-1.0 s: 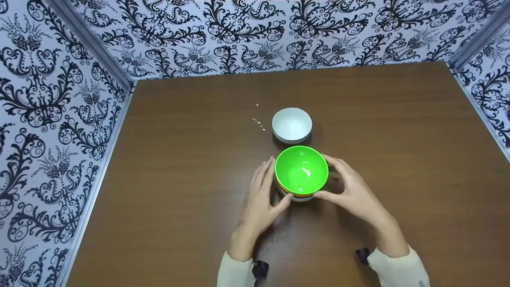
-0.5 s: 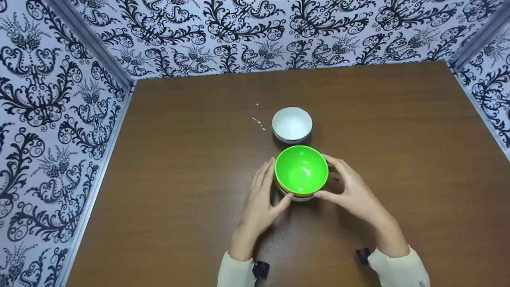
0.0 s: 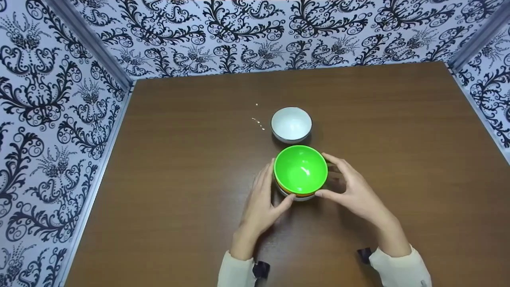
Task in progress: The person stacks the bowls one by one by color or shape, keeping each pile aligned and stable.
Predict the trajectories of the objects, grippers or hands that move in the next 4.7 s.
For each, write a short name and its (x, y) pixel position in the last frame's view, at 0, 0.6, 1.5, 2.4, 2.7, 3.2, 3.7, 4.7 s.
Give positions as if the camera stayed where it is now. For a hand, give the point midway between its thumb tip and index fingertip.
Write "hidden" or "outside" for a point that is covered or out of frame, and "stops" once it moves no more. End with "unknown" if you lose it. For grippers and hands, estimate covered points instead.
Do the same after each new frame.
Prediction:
right hand: (320, 176) (327, 166) (325, 139) (315, 127) (313, 126) stops

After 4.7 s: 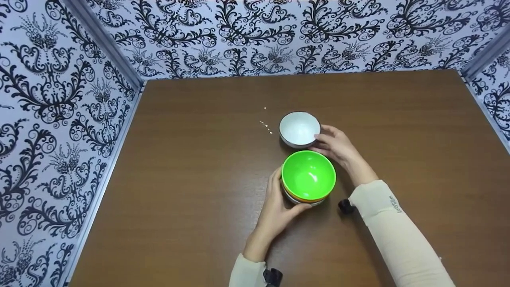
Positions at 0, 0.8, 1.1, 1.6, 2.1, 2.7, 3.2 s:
white bowl with dark rim: (300, 129) (307, 126) (311, 123) (315, 125) (312, 141) (312, 157) (311, 168)
left hand: (301, 186) (293, 182) (287, 175) (287, 163) (296, 160) (292, 167) (291, 175)
right hand: (319, 133) (328, 130) (331, 126) (336, 126) (334, 139) (330, 167) (328, 177)

